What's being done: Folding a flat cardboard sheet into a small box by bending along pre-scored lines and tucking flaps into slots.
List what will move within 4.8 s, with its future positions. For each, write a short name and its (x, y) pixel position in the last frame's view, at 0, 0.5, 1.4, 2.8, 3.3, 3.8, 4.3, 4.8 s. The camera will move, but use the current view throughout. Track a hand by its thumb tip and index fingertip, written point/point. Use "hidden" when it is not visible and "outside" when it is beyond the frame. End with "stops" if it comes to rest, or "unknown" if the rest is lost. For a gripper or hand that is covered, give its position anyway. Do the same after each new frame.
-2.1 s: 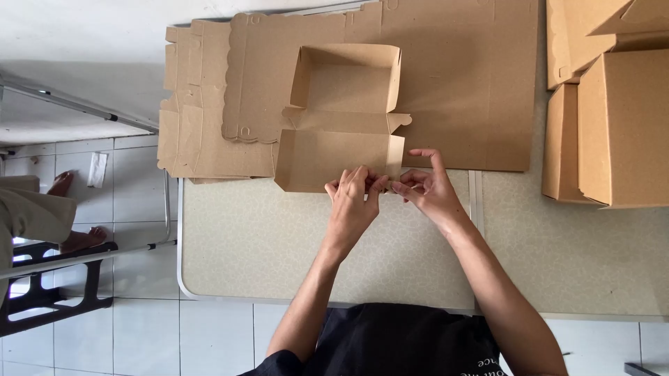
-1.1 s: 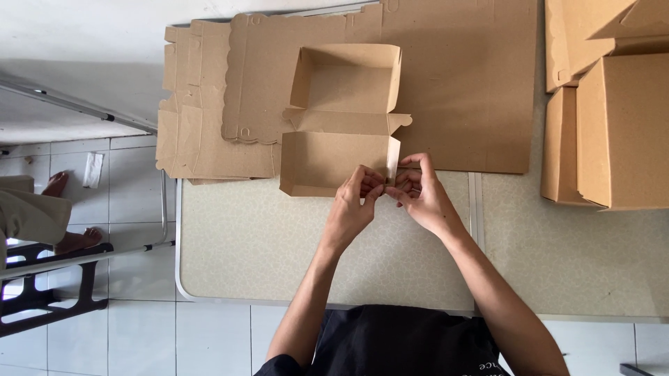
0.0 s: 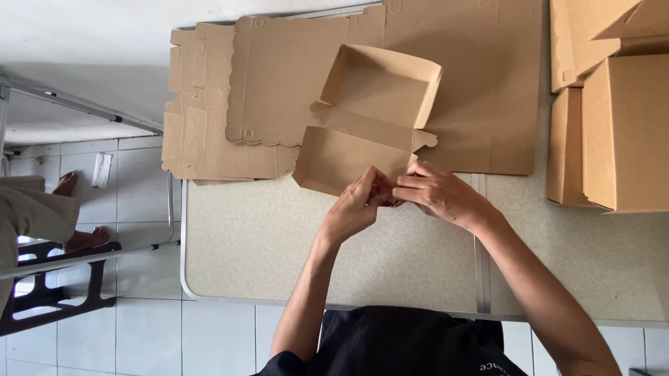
small brown cardboard clamshell box: (367, 127) (370, 128) (376, 115) (376, 113) (379, 114) (380, 113) (394, 115) (359, 149)
left hand: (389, 198)/(389, 187) (375, 206)/(380, 199) (384, 197)/(382, 195) (391, 197)/(388, 198) (397, 190)/(396, 198) (403, 191)/(403, 199) (357, 181)/(367, 161) (396, 211)/(389, 213)
right hand: (403, 193)/(405, 200) (405, 194)/(406, 202) (405, 179)/(402, 187) (419, 172)/(397, 180) (440, 137)/(439, 119) (410, 172)/(464, 110) (456, 151)/(454, 126) (416, 129)/(412, 117)

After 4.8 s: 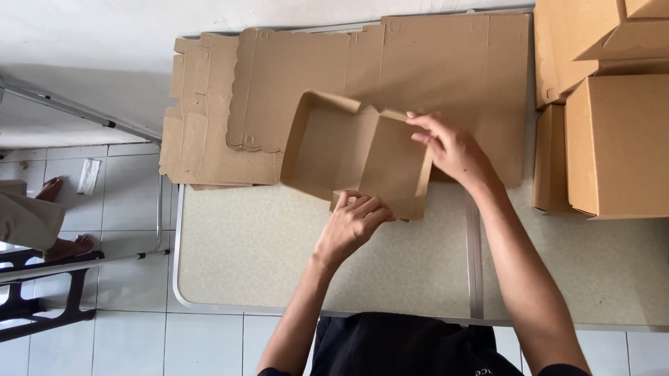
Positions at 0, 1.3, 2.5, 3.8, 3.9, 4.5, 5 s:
small brown cardboard clamshell box: (359, 157) (345, 149) (339, 180) stops
left hand: (394, 217)/(387, 219) (401, 188)/(399, 190) (408, 192)/(406, 191) (405, 169)/(397, 170) (400, 167)/(397, 168) (404, 170)/(402, 166) (408, 172)/(403, 170)
right hand: (414, 138)/(409, 127) (413, 192)/(414, 182) (414, 182)/(419, 187) (419, 184)/(416, 177) (419, 183)/(417, 176) (423, 176)/(419, 171) (418, 175)/(415, 173)

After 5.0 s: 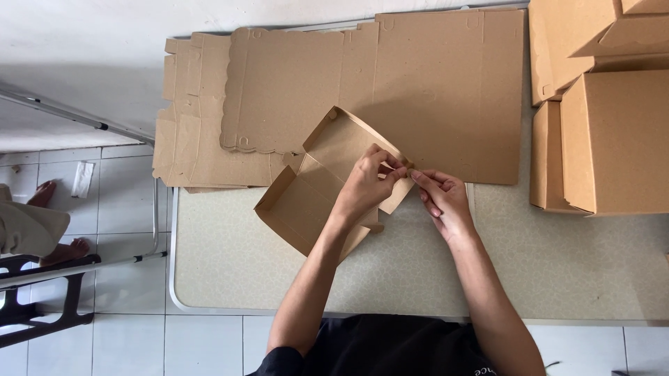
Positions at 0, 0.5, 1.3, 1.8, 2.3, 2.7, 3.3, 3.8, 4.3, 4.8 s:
small brown cardboard clamshell box: (334, 183) (336, 182) (337, 183) (339, 182) (343, 185) (345, 186) (346, 204) stops
left hand: (405, 171)/(400, 170) (402, 169)/(407, 170) (406, 172)/(404, 169) (410, 173)/(407, 170) (414, 179)/(409, 173) (418, 178)/(414, 171) (415, 183)/(415, 176) (421, 178)/(421, 172) (419, 177)/(416, 177) (417, 180)/(415, 180)
right hand: (415, 174)/(412, 172) (416, 174)/(414, 173) (413, 175)/(413, 177) (418, 173)/(415, 173) (424, 173)/(421, 175) (425, 173)/(425, 179) (424, 178)/(421, 182) stops

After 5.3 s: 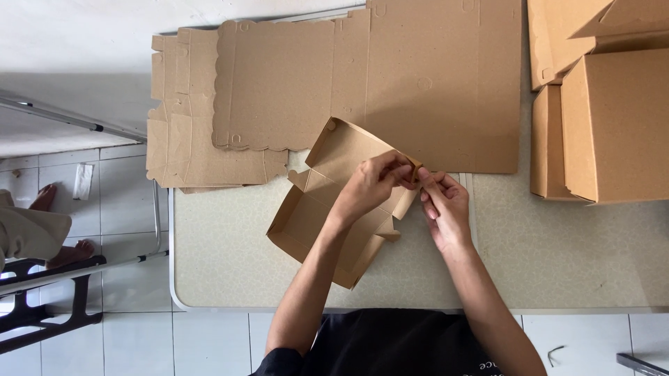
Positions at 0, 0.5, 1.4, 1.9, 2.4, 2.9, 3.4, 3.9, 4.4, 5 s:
small brown cardboard clamshell box: (344, 202) (343, 202) (346, 182) (342, 179) (343, 180) (342, 178) (342, 180) (340, 181) (337, 184) (358, 182)
left hand: (411, 171)/(413, 170) (411, 175)/(411, 177) (425, 192)/(420, 177) (415, 201)/(412, 186) (414, 203)/(412, 201) (413, 201)/(412, 200) (414, 199)/(411, 196) (416, 189)/(416, 193) (414, 189)/(416, 191) (405, 216)/(401, 201)
right hand: (424, 171)/(423, 184) (420, 182)/(436, 156) (439, 188)/(432, 186) (432, 183)/(429, 186) (437, 188)/(429, 187) (437, 189)/(426, 189) (433, 189)/(420, 180) (430, 189)/(424, 173) (423, 195)/(414, 172) (443, 196)/(438, 198)

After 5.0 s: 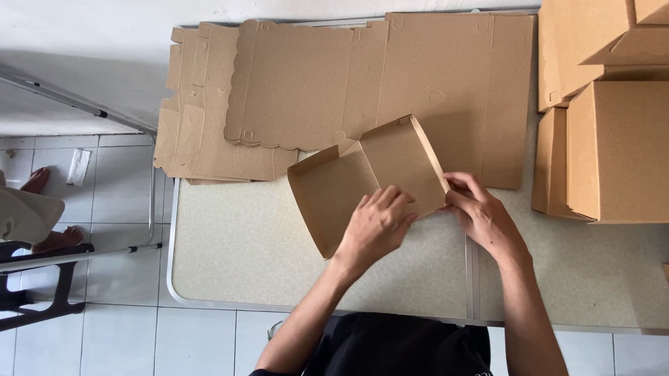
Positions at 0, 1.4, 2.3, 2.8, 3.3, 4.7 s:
small brown cardboard clamshell box: (368, 185) (368, 196) (403, 189) (404, 189) (400, 172) (384, 214)
left hand: (412, 221)/(410, 206) (346, 149)/(345, 150) (348, 166)/(343, 138) (353, 174)/(351, 152) (347, 157)/(342, 148) (396, 173)/(392, 145)
right hand: (449, 204)/(445, 206) (447, 173)/(452, 159) (453, 167)/(455, 142) (448, 171)/(457, 156) (454, 160)/(461, 139) (431, 175)/(425, 166)

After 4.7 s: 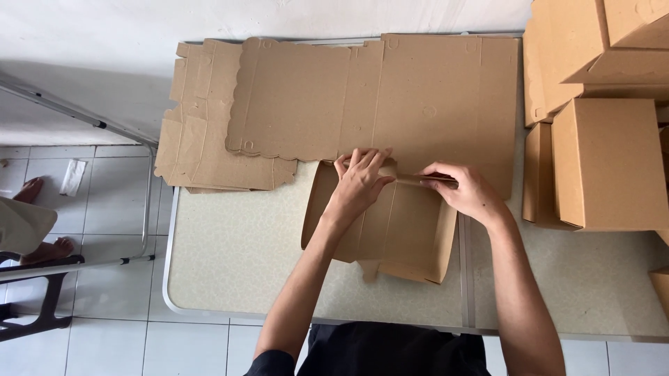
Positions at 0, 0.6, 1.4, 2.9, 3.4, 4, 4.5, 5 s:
small brown cardboard clamshell box: (382, 221) (387, 224) (396, 191) (422, 185) (410, 197) (436, 202) (388, 191) (400, 222)
left hand: (393, 182)/(389, 155) (376, 175)/(396, 166) (360, 157)/(361, 143) (341, 201)/(353, 156) (350, 199)/(366, 178) (415, 260)/(419, 230) (376, 181)/(365, 138) (373, 181)/(372, 179)
right hand: (427, 184)/(421, 175) (422, 179)/(418, 173) (428, 194)/(444, 148) (465, 203)/(445, 200) (456, 200)/(438, 195) (464, 184)/(474, 156) (495, 161)/(431, 161) (390, 180)/(397, 152)

